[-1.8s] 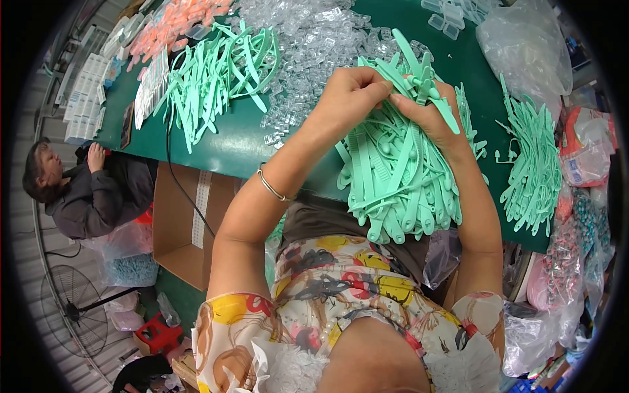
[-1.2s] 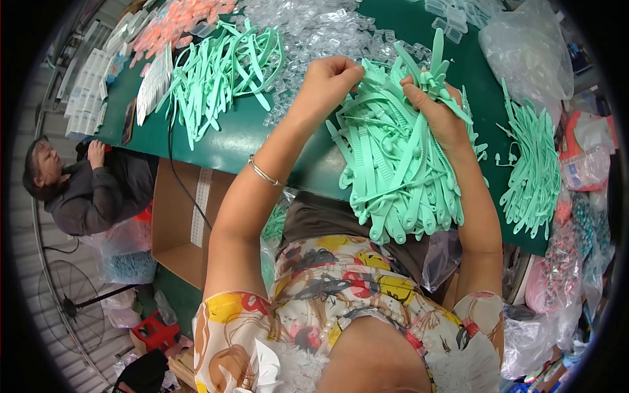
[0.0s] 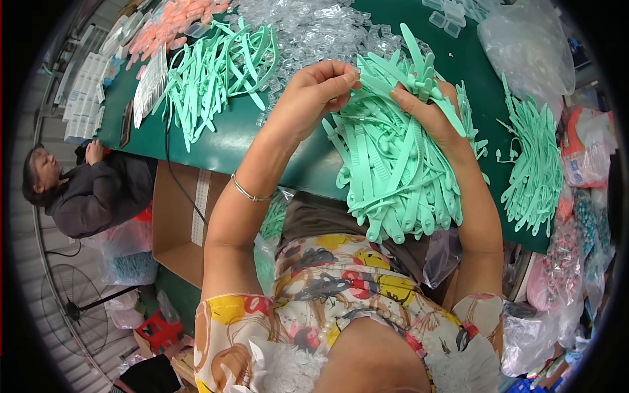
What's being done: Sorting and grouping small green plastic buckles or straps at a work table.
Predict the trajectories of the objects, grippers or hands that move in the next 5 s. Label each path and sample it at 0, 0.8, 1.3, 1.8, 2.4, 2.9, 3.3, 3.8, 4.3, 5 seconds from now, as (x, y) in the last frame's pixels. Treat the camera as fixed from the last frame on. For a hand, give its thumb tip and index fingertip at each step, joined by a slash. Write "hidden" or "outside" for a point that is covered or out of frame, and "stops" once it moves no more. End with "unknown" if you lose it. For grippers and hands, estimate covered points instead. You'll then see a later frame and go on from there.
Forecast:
small clear plastic buckle: (355, 76) (373, 83) (383, 87) hidden hidden hidden hidden hidden hidden hidden
small clear plastic buckle: hidden hidden hidden hidden (290, 138) (299, 137) (325, 104) (344, 89) (356, 89) (358, 86)
left hand: (354, 73)/(358, 75) (390, 83)/(391, 89) (359, 72)/(357, 83) (276, 137)/(273, 128) (288, 142)/(289, 135) (296, 143)/(299, 130) (322, 109)/(326, 112) (339, 86)/(347, 84) (349, 89)/(352, 90) (354, 84)/(358, 92)
right hand: (396, 95)/(397, 94) (392, 102)/(394, 90) (395, 93)/(395, 85) (404, 85)/(397, 78) (403, 83)/(401, 82) (399, 91)/(397, 90) (397, 94)/(399, 95) (396, 96)/(399, 95) (396, 96)/(398, 94) (395, 100)/(395, 91)

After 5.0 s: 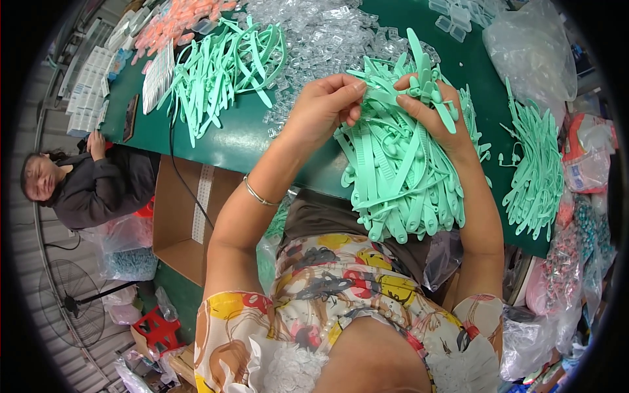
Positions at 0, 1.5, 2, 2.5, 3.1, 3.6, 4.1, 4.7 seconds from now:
small clear plastic buckle: hidden hidden hidden hidden (356, 94) (384, 89) (398, 92) hidden
left hand: (362, 84)/(365, 92) (347, 69)/(339, 48) (300, 124)/(299, 114) (314, 117)/(311, 110) (348, 91)/(347, 90) (379, 88)/(376, 80) (392, 94)/(389, 85) (378, 81)/(380, 88)
right hand: (401, 101)/(401, 93) (425, 84)/(411, 68) (415, 86)/(408, 79) (414, 85)/(412, 73) (409, 92)/(409, 78) (406, 97)/(407, 79) (407, 100)/(407, 85) (404, 105)/(403, 93)

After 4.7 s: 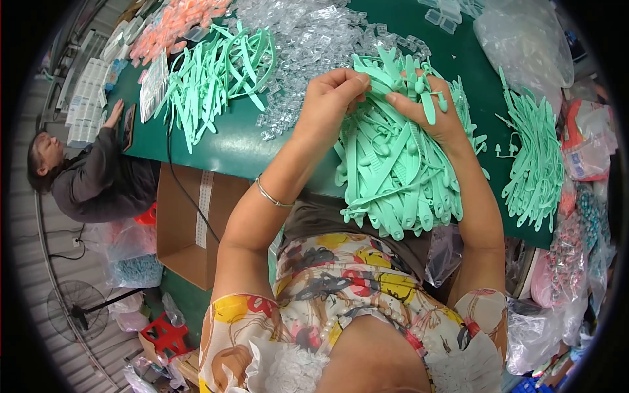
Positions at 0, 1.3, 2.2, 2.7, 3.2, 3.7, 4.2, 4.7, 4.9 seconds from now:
bunch of mint green plastic straps: (410, 86) (424, 84) (415, 83) (412, 84) (410, 85) (422, 82) stops
small clear plastic buckle: hidden (312, 114) (341, 73) (354, 75) hidden hidden hidden hidden hidden
left hand: (365, 78)/(369, 86) (308, 116)/(307, 111) (337, 72)/(344, 69) (353, 75)/(352, 81) (367, 67)/(368, 77) (341, 64)/(341, 75) (312, 91)/(309, 83) (309, 114)/(310, 107) (311, 117)/(310, 109)
right hand: (394, 101)/(392, 89) (406, 77)/(400, 70) (397, 93)/(399, 91) (393, 96)/(389, 78) (392, 96)/(391, 86) (408, 73)/(398, 67) (419, 66)/(408, 70) (416, 71)/(405, 64) (418, 70)/(404, 63)

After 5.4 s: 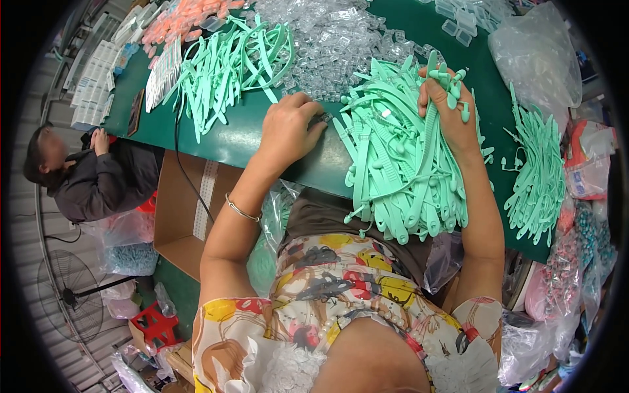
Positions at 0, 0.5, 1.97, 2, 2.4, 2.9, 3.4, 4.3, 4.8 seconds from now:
small clear plastic buckle: (324, 118) (321, 115) (389, 80) (387, 73) (405, 90) hidden hidden hidden hidden
small clear plastic buckle: hidden hidden hidden hidden hidden hidden hidden (382, 84) (406, 80)
left hand: (320, 121)/(318, 111) (311, 118)/(309, 111) (388, 81)/(387, 73) (385, 76)/(385, 70) (407, 90)/(400, 101) (382, 72)/(386, 82) (355, 73)/(353, 77) (381, 89)/(378, 81) (404, 83)/(407, 71)
right hand: (429, 79)/(418, 75) (427, 79)/(418, 74) (416, 95)/(411, 99) (415, 95)/(411, 99) (405, 104)/(408, 91) (414, 94)/(409, 85) (430, 77)/(418, 70) (412, 97)/(424, 94) (409, 105)/(420, 86)

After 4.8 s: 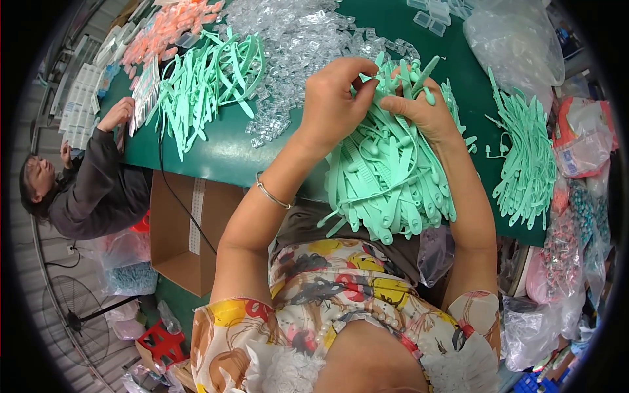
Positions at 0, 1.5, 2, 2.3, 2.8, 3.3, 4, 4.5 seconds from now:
small clear plastic buckle: (374, 78) (377, 85) (385, 92) hidden hidden hidden hidden hidden
left hand: (373, 81)/(374, 69) (370, 88)/(377, 75) (383, 85)/(379, 96) (377, 80)/(372, 91) (344, 73)/(342, 78) (286, 131)/(281, 123) (286, 123)/(288, 118) (291, 137)/(292, 124)
right hand: (380, 103)/(391, 82) (378, 107)/(387, 86) (377, 106)/(386, 82) (379, 99)/(388, 96) (388, 81)/(380, 86) (392, 79)/(392, 76) (390, 81)/(391, 80) (388, 84)/(389, 84)

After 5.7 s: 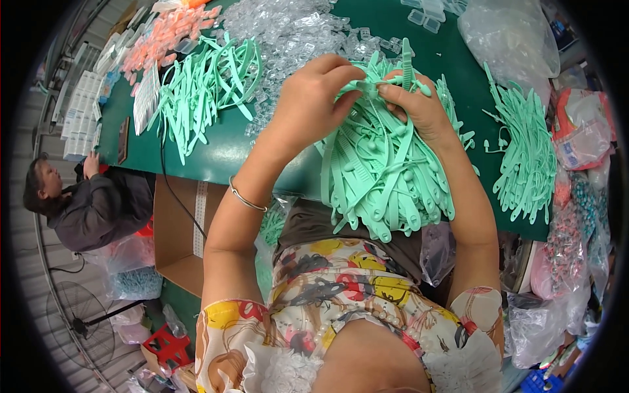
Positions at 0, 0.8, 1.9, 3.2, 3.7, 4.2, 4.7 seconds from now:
bunch of mint green plastic straps: (405, 88) (402, 91) (417, 91) (412, 82) (409, 83) (400, 90) (399, 91)
small clear plastic buckle: hidden hidden hidden (303, 134) (312, 116) (350, 84) (358, 84)
left hand: (354, 90)/(360, 73) (361, 71)/(361, 88) (382, 118)/(382, 111) (298, 138)/(295, 127) (310, 126)/(310, 110) (349, 95)/(350, 77) (357, 86)/(358, 86)
right hand: (383, 87)/(382, 88) (382, 97)/(381, 88) (410, 60)/(386, 55) (407, 59)/(393, 71) (396, 68)/(384, 75) (385, 88)/(381, 96) (383, 86)/(378, 96)

